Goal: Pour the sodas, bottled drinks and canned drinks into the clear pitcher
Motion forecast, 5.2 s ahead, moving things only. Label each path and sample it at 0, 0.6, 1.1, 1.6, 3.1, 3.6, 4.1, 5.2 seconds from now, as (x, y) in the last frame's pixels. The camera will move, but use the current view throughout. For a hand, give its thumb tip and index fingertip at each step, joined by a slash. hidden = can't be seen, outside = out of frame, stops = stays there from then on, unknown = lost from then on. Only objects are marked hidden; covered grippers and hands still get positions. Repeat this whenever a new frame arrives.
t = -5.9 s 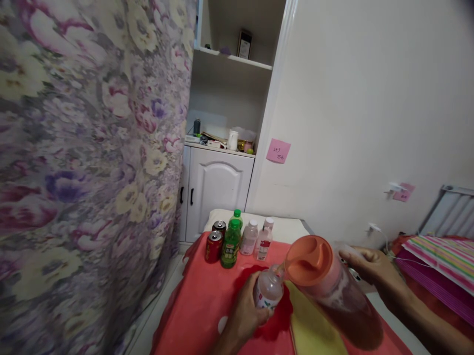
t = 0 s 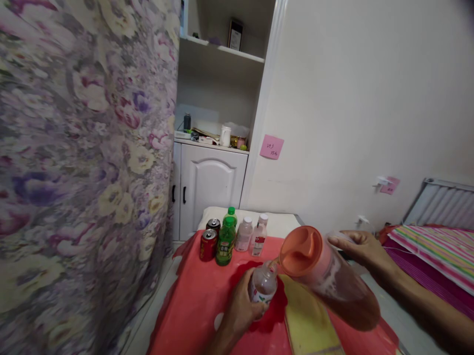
clear pitcher with orange lid: (328, 276) (321, 278) (309, 284) (323, 280) (316, 280) stops
clear bottle with white leaf-print label: (263, 288) (262, 288) (260, 287) (257, 281) (261, 285) (265, 292) (274, 307) outside
white bottle cap: (218, 320) (218, 320) (218, 320) (218, 320) (218, 320) (218, 320) (218, 320) (291, 339)
left hand: (263, 308)/(262, 270) (263, 307)/(261, 269) (267, 303)/(260, 267) (262, 291)/(252, 263) (266, 298)/(257, 266) (270, 311)/(263, 270) (240, 282)/(240, 270) outside/(299, 321)
right hand: (328, 237)/(348, 255) (328, 241)/(347, 260) (330, 255)/(344, 276) (358, 272)/(362, 295) (362, 337)/(361, 330) (267, 324)/(275, 281) (271, 330)/(277, 292) outside/(292, 343)

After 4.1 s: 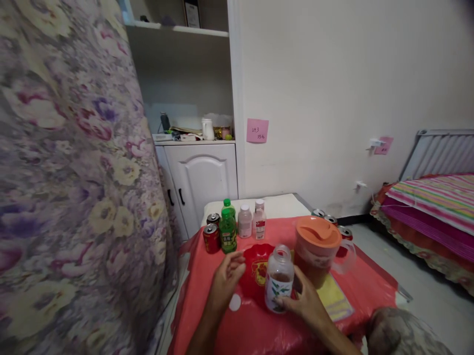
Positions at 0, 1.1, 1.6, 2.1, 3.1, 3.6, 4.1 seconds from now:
clear bottle with white leaf-print label: (279, 280) (301, 329) (314, 342) (313, 338) (320, 331) (318, 334) (318, 335)
white bottle cap: (235, 302) (293, 305) (309, 319) (310, 309) (314, 304) (318, 304) (319, 306)
left hand: (244, 266)/(244, 255) (304, 319)/(298, 289) (325, 332)/(317, 326) (322, 324)/(322, 312) (333, 324)/(321, 312) (324, 332)/(335, 300) (326, 328)/(330, 289)
right hand: (278, 300)/(280, 267) outside/(298, 307) outside/(309, 319) outside/(308, 315) outside/(313, 310) outside/(311, 312) outside/(310, 310)

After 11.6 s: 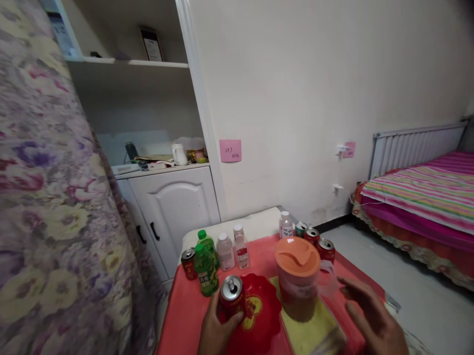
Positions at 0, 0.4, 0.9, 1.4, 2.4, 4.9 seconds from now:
clear pitcher with orange lid: (298, 277) (299, 277) (298, 279) (300, 273) (293, 307) (290, 304)
red soda can: (233, 299) (239, 305) (237, 308) (237, 307) (245, 316) (246, 316)
left hand: (240, 309)/(227, 284) (248, 321)/(233, 293) (250, 320)/(235, 295) (246, 320)/(231, 295) (255, 343)/(240, 299) (255, 346)/(242, 300)
right hand: (344, 303)/(339, 284) (325, 276)/(321, 271) (322, 266)/(328, 281) (326, 261)/(327, 272) (301, 273)/(310, 286) (284, 269)/(308, 275)

